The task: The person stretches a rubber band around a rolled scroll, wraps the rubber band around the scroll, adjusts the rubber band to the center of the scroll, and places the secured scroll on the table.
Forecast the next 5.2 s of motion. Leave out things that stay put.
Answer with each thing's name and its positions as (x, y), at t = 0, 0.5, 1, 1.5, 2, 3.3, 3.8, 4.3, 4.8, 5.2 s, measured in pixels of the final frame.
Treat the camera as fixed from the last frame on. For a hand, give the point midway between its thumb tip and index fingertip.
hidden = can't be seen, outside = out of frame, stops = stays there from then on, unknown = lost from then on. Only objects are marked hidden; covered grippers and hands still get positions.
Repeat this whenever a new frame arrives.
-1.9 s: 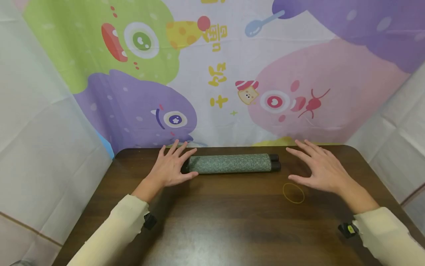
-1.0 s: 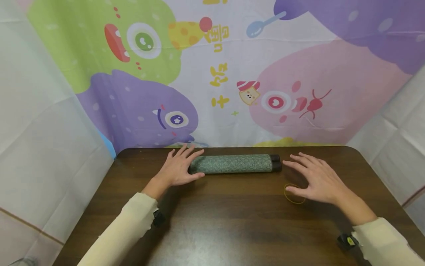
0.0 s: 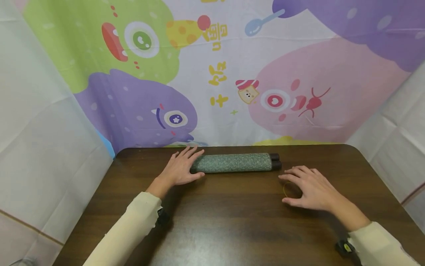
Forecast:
right hand: (276, 186) (277, 192) (282, 195) (282, 196) (283, 195) stops

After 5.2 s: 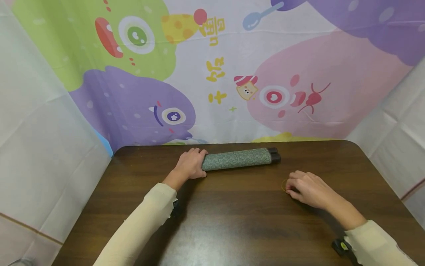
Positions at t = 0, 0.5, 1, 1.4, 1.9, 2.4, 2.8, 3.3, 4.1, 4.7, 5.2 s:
yellow rubber band: (285, 186) (285, 186) (285, 186) (284, 186) (284, 185) (285, 183) (287, 180) (288, 179) (291, 179) (294, 175) (295, 175)
right hand: (281, 189) (281, 189) (282, 189) (281, 189) (281, 189) (281, 183) (283, 178) (284, 174) (284, 171) (286, 168) (287, 168)

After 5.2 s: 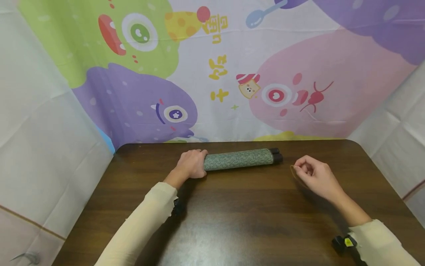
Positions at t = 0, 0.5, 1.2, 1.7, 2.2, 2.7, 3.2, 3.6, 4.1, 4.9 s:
green patterned rolled scroll: (232, 160) (229, 159) (226, 156) (224, 152) (223, 146) (222, 148) (219, 148) (216, 150) (218, 154) (217, 157)
left hand: (204, 161) (201, 159) (198, 157) (197, 153) (196, 150) (195, 150) (192, 151) (189, 152) (188, 155) (188, 158)

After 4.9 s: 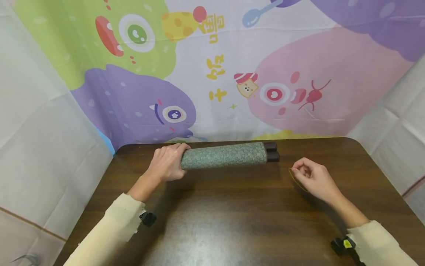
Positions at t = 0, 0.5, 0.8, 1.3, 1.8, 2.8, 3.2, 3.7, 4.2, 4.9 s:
yellow rubber band: (296, 180) (298, 173) (301, 168) (304, 163) (301, 160) (306, 146) (312, 149) (307, 145) (304, 145) (300, 152)
right hand: (286, 169) (289, 163) (292, 158) (295, 152) (297, 151) (306, 146) (305, 144) (298, 143) (294, 144) (290, 152)

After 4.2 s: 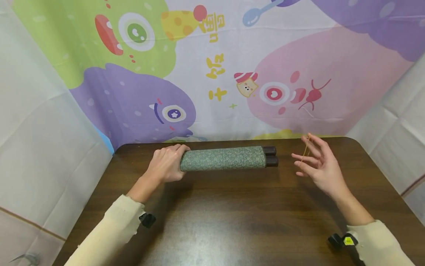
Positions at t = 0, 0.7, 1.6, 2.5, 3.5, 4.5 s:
yellow rubber band: (305, 149) (301, 156) (301, 161) (295, 161) (299, 159) (293, 158)
right hand: (295, 148) (291, 156) (290, 157) (285, 160) (286, 158) (280, 157)

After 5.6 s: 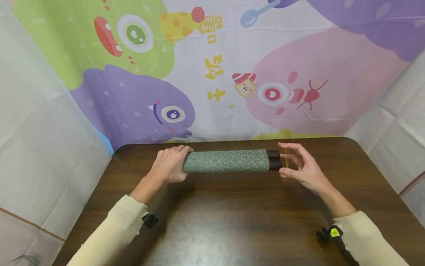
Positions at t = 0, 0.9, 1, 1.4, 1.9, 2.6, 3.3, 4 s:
yellow rubber band: (286, 158) (280, 158) (279, 158) (276, 158) (275, 157) (272, 158) stops
right hand: (274, 158) (267, 157) (267, 156) (266, 156) (264, 156) (261, 155) stops

